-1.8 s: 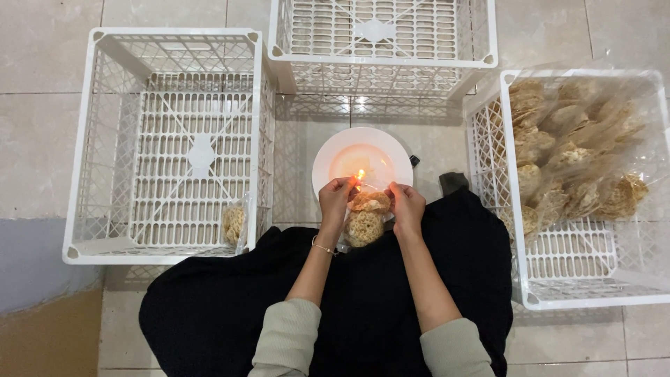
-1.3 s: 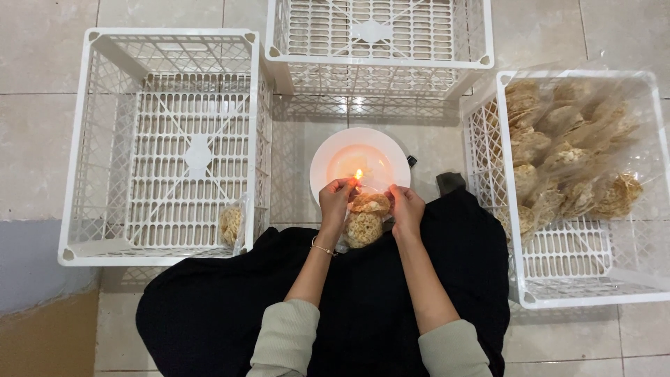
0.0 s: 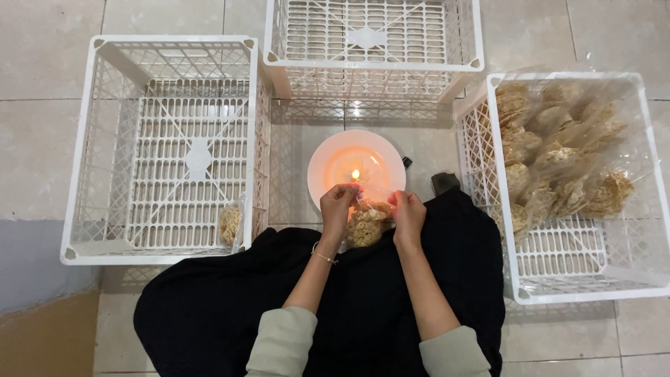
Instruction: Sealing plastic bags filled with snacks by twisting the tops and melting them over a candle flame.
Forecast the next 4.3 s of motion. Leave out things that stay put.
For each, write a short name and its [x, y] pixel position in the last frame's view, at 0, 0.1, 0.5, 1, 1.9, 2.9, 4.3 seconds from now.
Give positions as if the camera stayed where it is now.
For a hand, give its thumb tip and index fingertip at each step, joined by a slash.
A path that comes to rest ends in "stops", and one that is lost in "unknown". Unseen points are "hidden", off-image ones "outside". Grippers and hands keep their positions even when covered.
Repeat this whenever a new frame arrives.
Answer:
left hand: [358, 184]/[360, 187] [358, 185]/[359, 187] [361, 193]/[362, 194] [361, 196]/[362, 197] [361, 198]/[358, 197] [369, 201]/[364, 203] [356, 201]/[354, 205]
right hand: [394, 196]/[391, 200] [397, 195]/[392, 196] [386, 193]/[385, 187] [374, 198]/[376, 199] [376, 198]/[377, 198] [372, 200]/[372, 196] [374, 203]/[380, 193]

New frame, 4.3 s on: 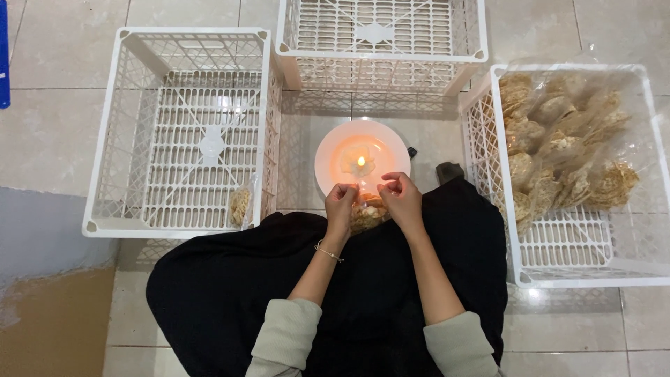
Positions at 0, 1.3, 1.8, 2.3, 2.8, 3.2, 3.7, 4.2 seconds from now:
clear plastic bag of round crackers: [367, 214] [372, 214] [376, 213] stops
left hand: [359, 187]/[357, 191] [370, 187]/[368, 191] [373, 187]/[370, 190] [380, 189]/[376, 192] stops
right hand: [377, 188]/[383, 180] [386, 188]/[374, 178] [383, 176]/[389, 183] [384, 178]/[383, 181] [386, 176]/[383, 173] [387, 177]/[387, 168] [402, 172]/[400, 166] [400, 172]/[400, 182]

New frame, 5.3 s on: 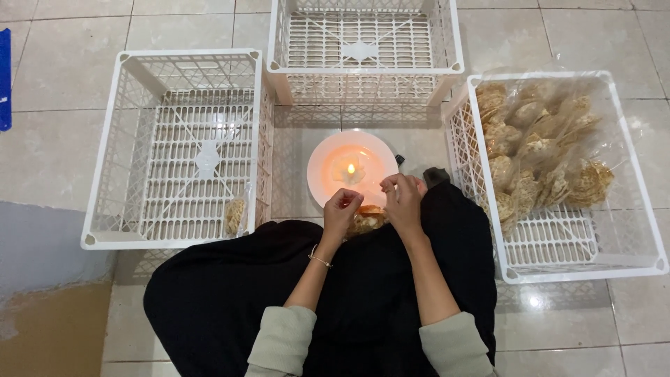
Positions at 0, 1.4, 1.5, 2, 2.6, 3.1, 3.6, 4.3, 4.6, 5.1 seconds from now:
right hand: [383, 179]/[382, 187] [367, 195]/[372, 195] [375, 190]/[376, 188] [388, 180]/[380, 185] [380, 185]/[376, 180] [380, 185]/[375, 185] [379, 182]/[385, 176] [384, 177]/[382, 182] [382, 179]/[392, 186] [361, 195]/[362, 194]

